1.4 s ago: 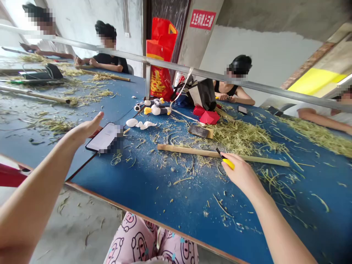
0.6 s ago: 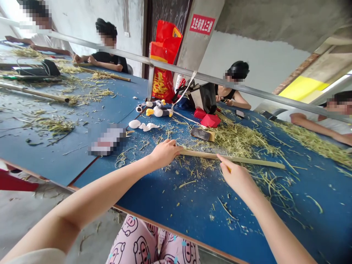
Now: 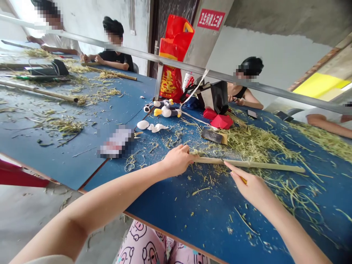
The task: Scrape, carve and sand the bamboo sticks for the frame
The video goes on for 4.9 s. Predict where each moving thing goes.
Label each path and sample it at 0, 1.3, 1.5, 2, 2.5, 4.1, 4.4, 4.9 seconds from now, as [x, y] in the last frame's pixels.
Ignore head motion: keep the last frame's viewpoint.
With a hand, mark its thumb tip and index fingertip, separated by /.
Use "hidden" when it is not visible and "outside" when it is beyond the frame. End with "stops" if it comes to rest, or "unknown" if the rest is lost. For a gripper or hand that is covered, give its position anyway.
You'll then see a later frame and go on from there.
long bamboo strip: [234, 163] [237, 164] [231, 163] [237, 166] [224, 163] [220, 164] [224, 163] [227, 161]
yellow-handled knife: [241, 178] [267, 180] [246, 185] hidden hidden hidden [311, 190] [326, 213]
left hand: [192, 160]/[198, 157] [192, 161]/[200, 159] [192, 162]/[200, 159] [191, 163]/[196, 161] [238, 171]/[236, 168] [236, 170]/[237, 168] [214, 166]/[211, 163] [203, 161]/[201, 156]
right hand: [230, 174]/[224, 163] [250, 175]/[244, 165] [248, 178]/[238, 166] [280, 178]/[272, 166] [259, 173]/[250, 164] [312, 189]/[305, 180] [304, 189]/[306, 181] [220, 135]/[225, 142]

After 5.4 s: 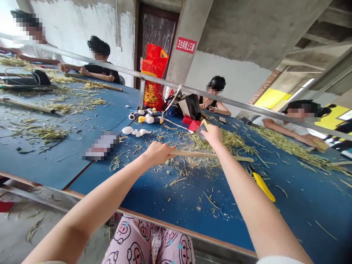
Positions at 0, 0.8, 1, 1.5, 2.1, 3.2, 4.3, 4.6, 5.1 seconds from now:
long bamboo strip: [201, 155] [205, 156] [206, 156] [208, 156] [208, 157] [209, 156] [208, 156] [209, 156] [212, 159]
dark sanding block: [202, 130] [199, 157] [202, 157] [205, 160] [196, 159] [205, 160] [196, 159] [194, 159] [215, 166]
left hand: [174, 155]/[174, 151] [174, 158]/[167, 154] [176, 160]/[169, 154] [176, 159]/[169, 154] [175, 158]/[172, 151] [177, 156]/[173, 151] [175, 149]/[170, 145] [176, 148]/[171, 148] [175, 157]/[171, 153]
right hand: [201, 131]/[203, 129] [212, 164]/[194, 156] [213, 164]/[195, 154] [217, 164]/[198, 156] [210, 163]/[190, 156] [216, 161]/[199, 158] [206, 159]/[191, 156] [203, 160]/[187, 157] [225, 167]/[209, 163]

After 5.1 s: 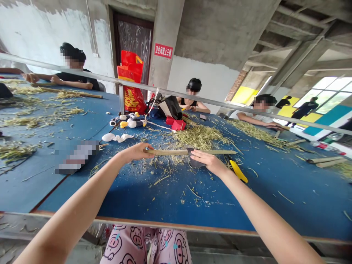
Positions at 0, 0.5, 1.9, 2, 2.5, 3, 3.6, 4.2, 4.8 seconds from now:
dark sanding block: [196, 158] [175, 157] [190, 157] [201, 156] [166, 157] [210, 152] [192, 158] [186, 156] [159, 155]
left hand: [157, 156]/[154, 153] [160, 154]/[155, 154] [158, 152]/[153, 152] [158, 152]/[153, 152] [159, 152]/[153, 152] [157, 152]/[154, 149] [156, 152]/[153, 149] [158, 150]/[153, 147] [156, 139]/[152, 141]
right hand: [204, 158]/[189, 156] [182, 157]/[166, 155] [198, 157]/[185, 155] [208, 158]/[193, 154] [172, 157]/[160, 157] [220, 158]/[205, 149] [191, 170]/[185, 159] [182, 152]/[177, 148] [157, 149]/[154, 147]

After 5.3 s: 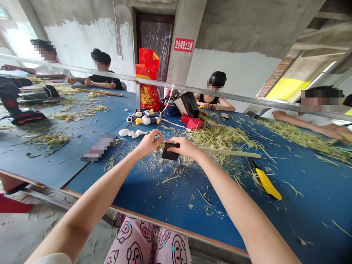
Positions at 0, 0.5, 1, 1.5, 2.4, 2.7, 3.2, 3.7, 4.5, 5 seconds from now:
long bamboo strip: [207, 150] [212, 147] [217, 143] [220, 146] [221, 150] [223, 143] [213, 142] [212, 148] [216, 155] [224, 158]
dark sanding block: [171, 151] [174, 147] [189, 144] [210, 147] [215, 150] [205, 145] [180, 144] [211, 146] [215, 153] [194, 161]
left hand: [164, 138]/[162, 137] [160, 133]/[159, 131] [159, 131]/[159, 131] [157, 131]/[157, 131] [167, 154]/[156, 153] [168, 156]/[156, 155] [174, 156]/[162, 154] [169, 160]/[157, 158] [180, 162]/[168, 155] [188, 169]/[178, 161]
right hand: [168, 150]/[165, 144] [172, 146]/[166, 140] [187, 145]/[182, 140] [209, 150]/[202, 145] [207, 151]/[214, 149] [198, 144]/[205, 145] [180, 145]/[183, 147] [208, 148]/[211, 146] [212, 153]/[216, 154] [195, 158]/[198, 159]

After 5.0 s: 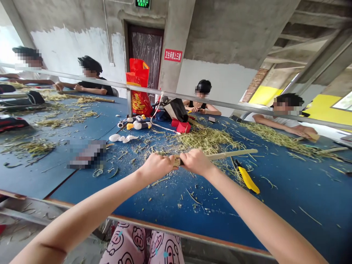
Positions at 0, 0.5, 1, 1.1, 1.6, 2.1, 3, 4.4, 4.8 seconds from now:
long bamboo strip: [208, 157] [202, 155] [204, 156] [204, 154] [209, 154] [211, 151] [204, 149] [204, 155] [204, 158]
dark sanding block: [182, 161] [204, 153] [184, 158] [195, 154] [190, 156] [217, 149] [186, 155] [219, 151] [231, 153]
left hand: [176, 169]/[168, 162] [160, 167]/[149, 162] [173, 168]/[164, 161] [169, 167]/[158, 161] [170, 167]/[161, 161] [171, 160]/[160, 167] [174, 167]/[166, 169] [174, 171]/[166, 173] [171, 169]/[164, 167]
right hand: [183, 158]/[186, 159] [204, 151]/[208, 156] [184, 156]/[189, 159] [193, 154]/[199, 157] [191, 153]/[193, 157] [217, 146]/[214, 147] [192, 145]/[188, 147] [228, 143]/[218, 146] [242, 150]/[230, 149]

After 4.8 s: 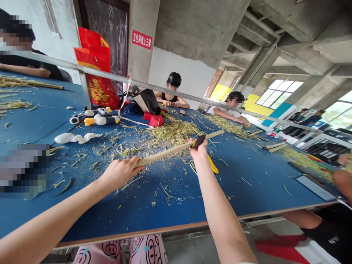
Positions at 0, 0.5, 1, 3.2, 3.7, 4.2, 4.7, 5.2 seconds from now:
long bamboo strip: [176, 150] [178, 153] [187, 149] [162, 144] [169, 149] [164, 146] [162, 148] [162, 147]
dark sanding block: [199, 142] [202, 144] [207, 140] [217, 144] [225, 144] [239, 146] [177, 141] [171, 142]
left hand: [143, 167]/[136, 165] [141, 166]/[135, 162] [140, 165]/[133, 173] [111, 145]/[108, 137] [118, 155]/[112, 153] [121, 154]/[111, 156] [129, 159]/[123, 160] [132, 157]/[129, 154]
right hand: [206, 138]/[198, 138] [209, 137]/[202, 141] [218, 134]/[210, 136] [228, 139]/[217, 136] [237, 141]/[227, 137] [244, 142]/[239, 141] [171, 141]/[176, 135] [170, 145]/[166, 140]

